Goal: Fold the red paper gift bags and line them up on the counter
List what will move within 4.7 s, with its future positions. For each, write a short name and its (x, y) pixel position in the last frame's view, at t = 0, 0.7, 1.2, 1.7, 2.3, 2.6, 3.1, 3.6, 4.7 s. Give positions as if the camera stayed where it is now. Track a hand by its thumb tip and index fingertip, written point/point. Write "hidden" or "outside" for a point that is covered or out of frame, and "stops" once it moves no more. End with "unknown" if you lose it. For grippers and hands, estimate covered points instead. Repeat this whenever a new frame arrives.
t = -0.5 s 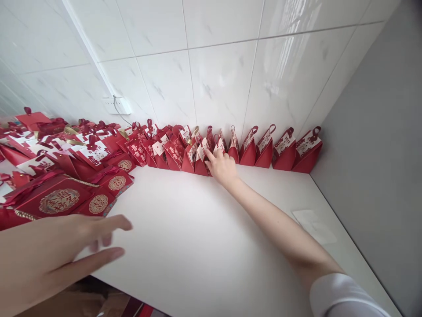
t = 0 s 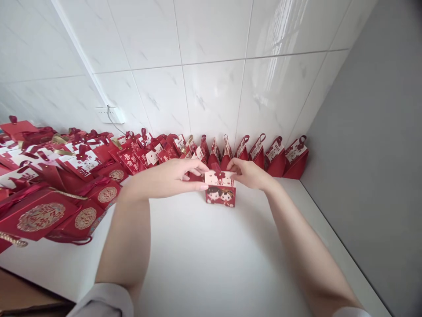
red gift bag with cartoon couple: (220, 188) (213, 200) (215, 197) (207, 196) stops
left hand: (210, 187)/(211, 173) (209, 191)/(196, 181) (210, 186)/(204, 181) (211, 174)/(211, 169) (202, 184)/(191, 178) (205, 180)/(192, 179) (208, 182)/(205, 182) (210, 185)/(199, 182) (202, 186)/(201, 186)
right hand: (233, 176)/(229, 171) (215, 184)/(221, 188) (219, 175)/(228, 182) (217, 169)/(222, 185) (221, 178)/(223, 182) (222, 179)/(225, 186) (217, 183)/(220, 185) (217, 183)/(219, 187) (221, 184)/(220, 187)

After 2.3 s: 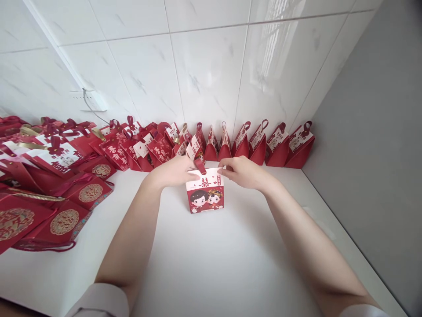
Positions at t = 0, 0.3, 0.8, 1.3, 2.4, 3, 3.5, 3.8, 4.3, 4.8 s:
red gift bag with cartoon couple: (205, 191) (205, 191) (208, 193) (209, 195) (208, 192) (208, 178) (212, 178) (220, 180) (219, 185) (220, 185)
left hand: (198, 179)/(185, 172) (202, 174)/(186, 174) (204, 176)/(201, 176) (208, 179)/(194, 177) (198, 181)/(196, 181) (202, 175)/(198, 164) (200, 183)/(203, 172) (202, 186)/(195, 165) (210, 194)/(211, 188) (209, 194)/(212, 185)
right hand: (220, 171)/(222, 176) (221, 172)/(225, 180) (216, 176)/(219, 178) (216, 177)/(218, 181) (220, 177)/(219, 180) (214, 190)/(211, 177) (223, 181)/(219, 176) (230, 171)/(224, 175) stops

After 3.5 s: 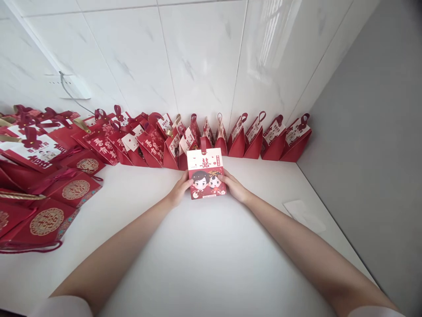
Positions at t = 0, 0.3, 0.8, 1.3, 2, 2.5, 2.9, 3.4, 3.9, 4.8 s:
red gift bag with cartoon couple: (206, 173) (215, 175) (214, 180) (214, 180) (209, 176) (205, 172) (205, 172) (205, 172) (205, 171) (206, 168)
left hand: (194, 178)/(197, 167) (196, 182)/(189, 159) (204, 190)/(206, 183) (203, 190)/(206, 180) (205, 200)/(197, 163) (195, 182)/(206, 169) (196, 182)/(207, 170) (195, 182)/(208, 171) (195, 183)/(206, 171) (193, 174)/(194, 166)
right hand: (218, 176)/(213, 171) (225, 166)/(219, 169) (226, 165)/(216, 172) (226, 164)/(216, 171) (218, 181)/(219, 164) (214, 188)/(212, 165) (215, 187)/(208, 170) (214, 186)/(208, 171) (215, 187)/(208, 171) (220, 175)/(219, 175)

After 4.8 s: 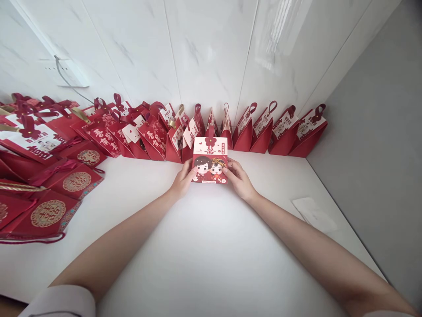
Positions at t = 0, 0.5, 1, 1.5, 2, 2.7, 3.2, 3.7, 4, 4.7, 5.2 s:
left hand: (197, 168)/(197, 159) (199, 171)/(198, 160) (194, 166)/(197, 163) (195, 166)/(198, 166) (194, 166)/(198, 165) (194, 166)/(199, 162) (195, 166)/(198, 161) (195, 166)/(199, 161) (194, 165)/(199, 163) (185, 166)/(206, 169) (187, 166)/(208, 171)

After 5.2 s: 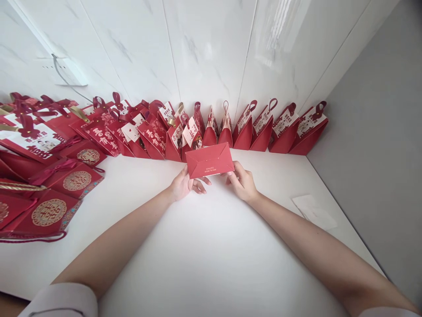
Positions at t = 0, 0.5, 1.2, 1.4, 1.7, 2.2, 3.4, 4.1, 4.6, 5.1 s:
red gift bag with cartoon couple: (210, 161) (209, 163) (211, 165) (213, 165) (214, 165) (208, 169) (219, 180) (215, 182) (212, 179) (208, 174)
left hand: (186, 164)/(208, 170) (187, 164)/(208, 172) (188, 165)/(210, 176) (190, 166)/(210, 177) (192, 168)/(212, 177) (197, 168)/(194, 150) (206, 178)/(213, 168) (200, 170)/(210, 166) (196, 169)/(203, 167) (193, 164)/(199, 166)
right hand: (228, 171)/(224, 168) (234, 171)/(225, 168) (235, 171)/(226, 166) (234, 171)/(227, 165) (229, 172)/(229, 161) (230, 172)/(224, 170) (245, 174)/(237, 169) (241, 188)/(246, 183) (239, 185)/(245, 180) (234, 168)/(236, 164)

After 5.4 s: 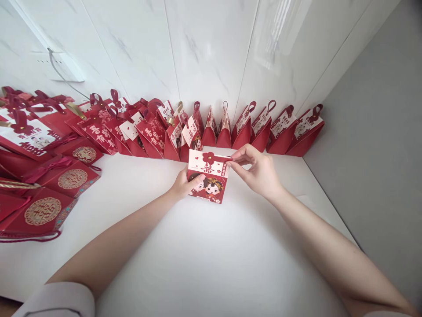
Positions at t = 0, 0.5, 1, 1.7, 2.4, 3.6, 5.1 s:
right hand: (230, 164)/(235, 161) (225, 167)/(221, 166) (220, 176)/(216, 168) stops

